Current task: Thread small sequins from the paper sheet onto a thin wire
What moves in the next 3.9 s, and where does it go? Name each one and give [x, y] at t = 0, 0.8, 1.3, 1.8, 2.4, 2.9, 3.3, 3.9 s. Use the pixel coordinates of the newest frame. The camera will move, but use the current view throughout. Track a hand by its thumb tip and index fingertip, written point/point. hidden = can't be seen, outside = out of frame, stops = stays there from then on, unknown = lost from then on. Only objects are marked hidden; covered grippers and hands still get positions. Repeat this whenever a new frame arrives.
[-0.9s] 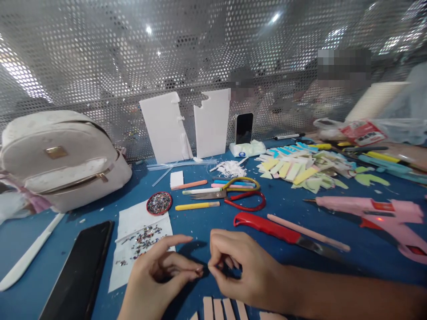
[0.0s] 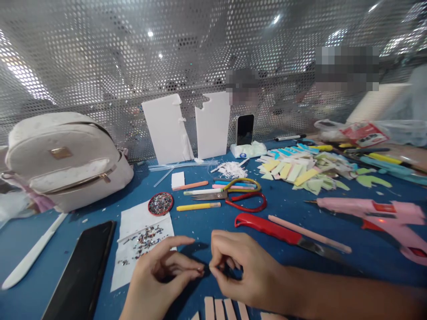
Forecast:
thin wire with sequins: [205, 268] [202, 278] [204, 279] [205, 271] [203, 270] [202, 263] [203, 260] [201, 259]
left hand: [201, 269]/[193, 242] [198, 271]/[197, 243] [201, 272]/[201, 244] [196, 268]/[199, 246] [197, 267]/[199, 244] [192, 261]/[196, 240] [194, 258]/[192, 229] [193, 256]/[188, 227]
right hand: [219, 267]/[221, 271] [206, 274]/[203, 275] [209, 274]/[206, 278] [216, 263]/[209, 263] [208, 266]/[205, 267] [213, 260]/[208, 261] [214, 255]/[213, 253] [219, 260]/[219, 259]

